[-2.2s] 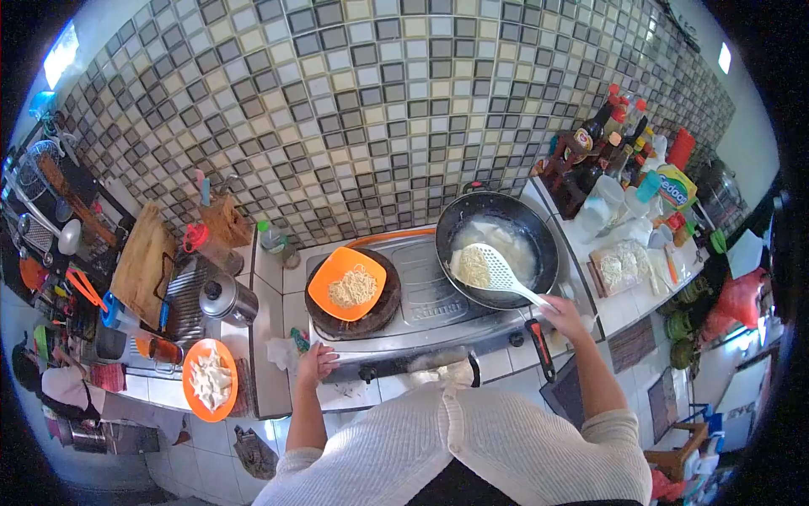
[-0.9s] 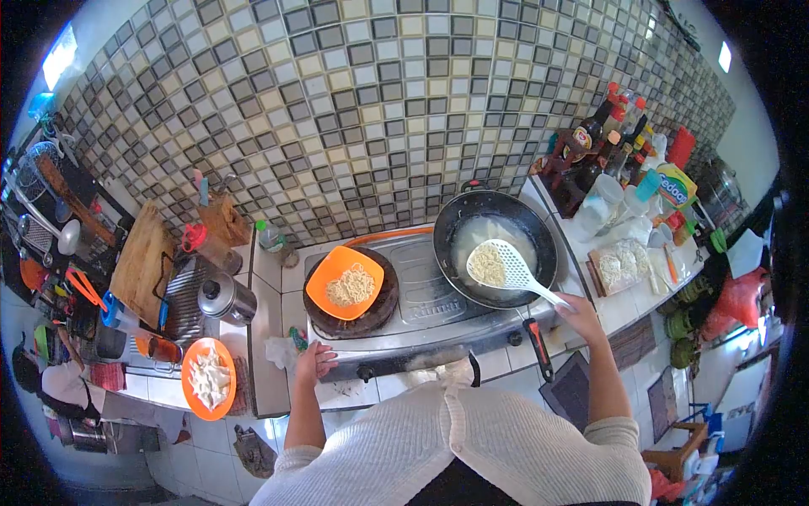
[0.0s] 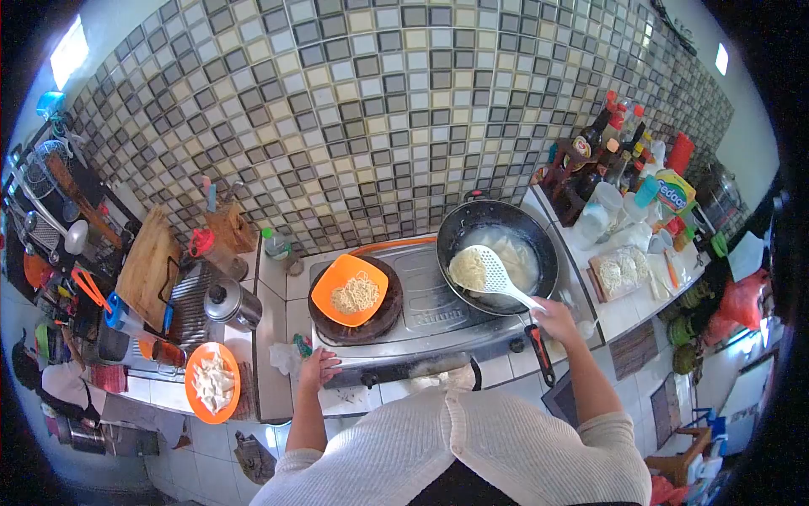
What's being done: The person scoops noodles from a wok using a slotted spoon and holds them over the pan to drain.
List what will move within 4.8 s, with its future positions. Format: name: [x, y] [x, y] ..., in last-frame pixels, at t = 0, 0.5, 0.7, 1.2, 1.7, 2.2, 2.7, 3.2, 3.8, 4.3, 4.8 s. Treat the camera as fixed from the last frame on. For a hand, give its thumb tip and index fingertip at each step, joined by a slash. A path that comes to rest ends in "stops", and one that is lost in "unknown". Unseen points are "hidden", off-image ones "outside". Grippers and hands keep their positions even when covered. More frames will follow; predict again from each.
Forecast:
white slotted spoon: [489, 275] [496, 270] [504, 273] [484, 264] [503, 237] [509, 259] [491, 255] [496, 264] [515, 261] [541, 245] [554, 241]
right hand: [533, 314]/[533, 300] [538, 309]/[538, 294] [542, 312]/[542, 297] [519, 306]/[521, 296] [541, 291]/[542, 279] [538, 299]/[541, 285] [527, 294]/[527, 281] [540, 304]/[540, 289] [550, 304]/[552, 289] [574, 301]/[575, 290] [584, 294]/[585, 287]

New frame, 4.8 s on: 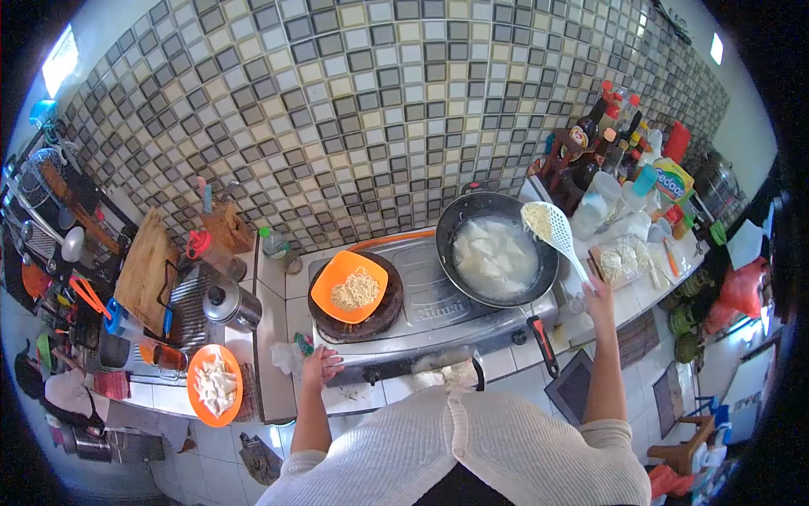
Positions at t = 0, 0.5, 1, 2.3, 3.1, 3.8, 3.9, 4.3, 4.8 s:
white slotted spoon: [554, 231] [533, 256] [544, 263] [528, 226] [522, 257] [502, 256] [508, 257] [517, 269] [514, 265]
right hand: [585, 284]/[586, 277] [573, 297]/[574, 287] [572, 302]/[573, 288] [572, 282]/[571, 270] [553, 297]/[554, 283] [546, 296]/[546, 286] [550, 297]/[550, 285] [560, 302]/[561, 289] [564, 304]/[563, 293]

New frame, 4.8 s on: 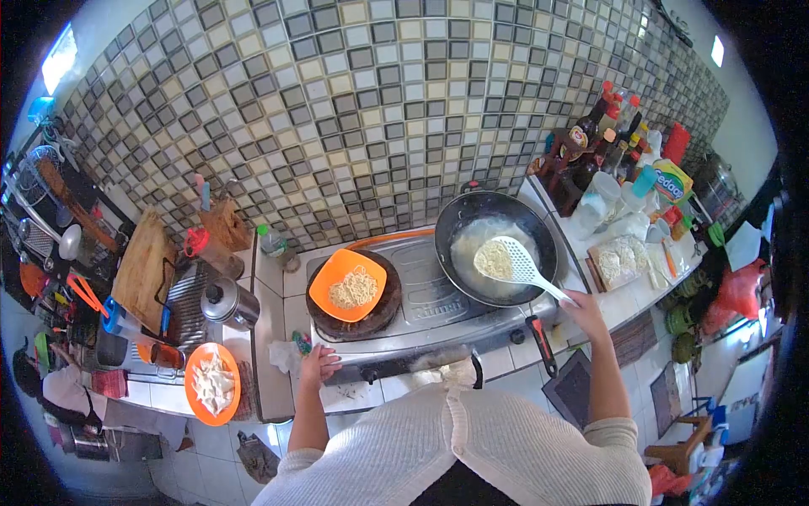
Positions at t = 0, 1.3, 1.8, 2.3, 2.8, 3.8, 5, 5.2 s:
white slotted spoon: [513, 264] [524, 214] [522, 213] [511, 234] [524, 221] [499, 252] [507, 262] [502, 268]
right hand: [562, 304]/[562, 293] [549, 288]/[548, 275] [531, 295]/[531, 287] [525, 300]/[527, 293] [521, 307]/[526, 297] [499, 324]/[503, 322] [506, 332]/[512, 325] [508, 332]/[515, 323]

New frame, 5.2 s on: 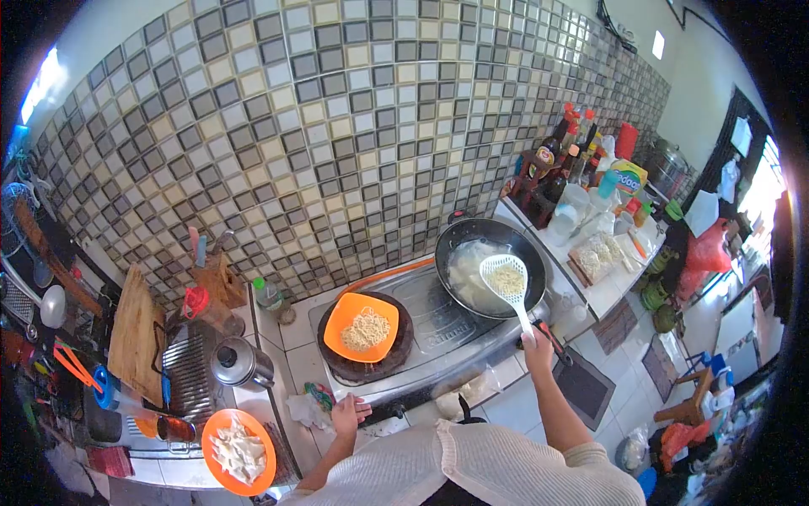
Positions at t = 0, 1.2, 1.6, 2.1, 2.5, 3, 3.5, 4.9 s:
white slotted spoon: [507, 283] [520, 259] [524, 243] [514, 257] [522, 244] [525, 255] [520, 250] [516, 285]
right hand: [524, 337]/[528, 329] [541, 319]/[542, 314] [537, 317]/[536, 309] [527, 329]/[528, 321] [531, 319]/[532, 309] [535, 328]/[535, 324] [530, 323]/[532, 311] [558, 308]/[560, 300]

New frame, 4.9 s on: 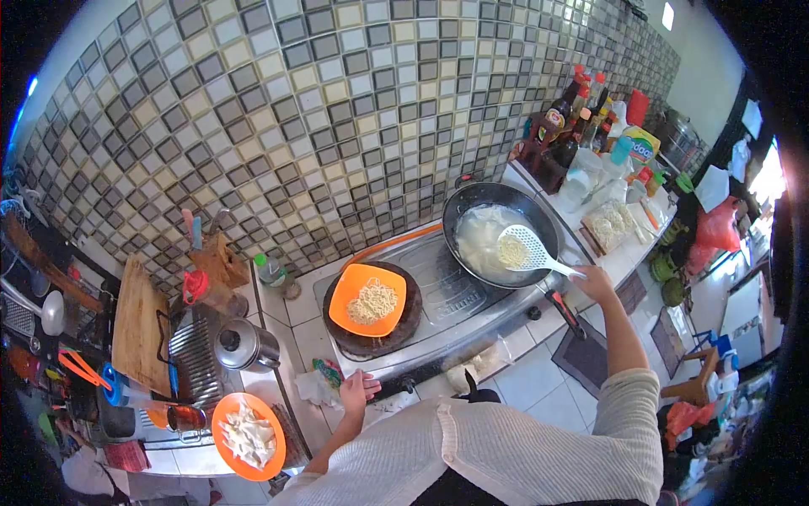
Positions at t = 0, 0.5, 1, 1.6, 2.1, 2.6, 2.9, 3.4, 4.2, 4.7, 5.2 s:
white slotted spoon: [528, 253] [509, 260] [519, 242] [508, 244] [487, 231] [504, 214] [507, 232] [499, 243] [503, 217] [502, 249] [489, 252]
right hand: [572, 279]/[574, 270] [557, 289]/[557, 282] [567, 283]/[562, 280] [540, 274]/[543, 269] [525, 267]/[525, 263] [542, 261]/[539, 260] [541, 271]/[541, 269] [529, 277]/[532, 268] [540, 265]/[536, 264] [537, 284]/[538, 280] [529, 293]/[528, 286]

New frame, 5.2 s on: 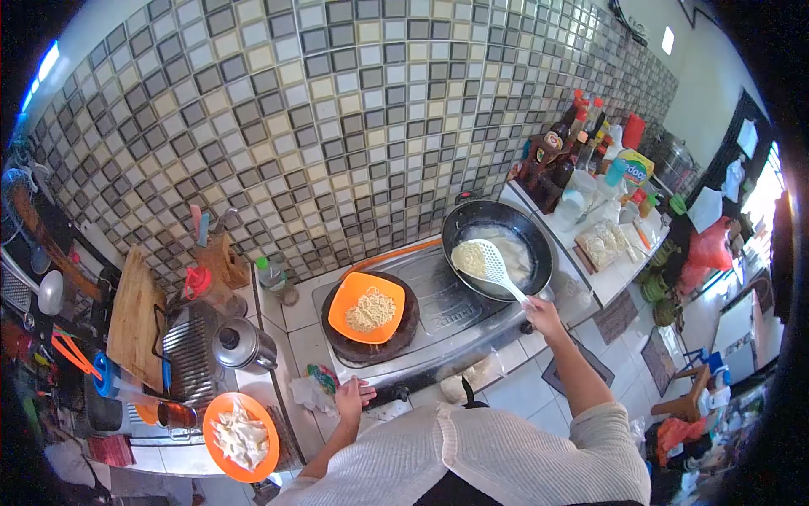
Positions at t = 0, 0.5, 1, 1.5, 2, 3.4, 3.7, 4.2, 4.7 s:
white slotted spoon: [487, 266] [507, 244] [509, 256] [518, 236] [510, 246] [494, 254] [487, 251] [489, 242] [526, 267]
right hand: [524, 305]/[523, 299] [529, 302]/[526, 297] [526, 308]/[523, 308] [523, 308]/[522, 304] [521, 309]/[518, 309] [522, 284]/[524, 277] [517, 283]/[519, 278] [526, 284]/[523, 283] [566, 304]/[566, 300]

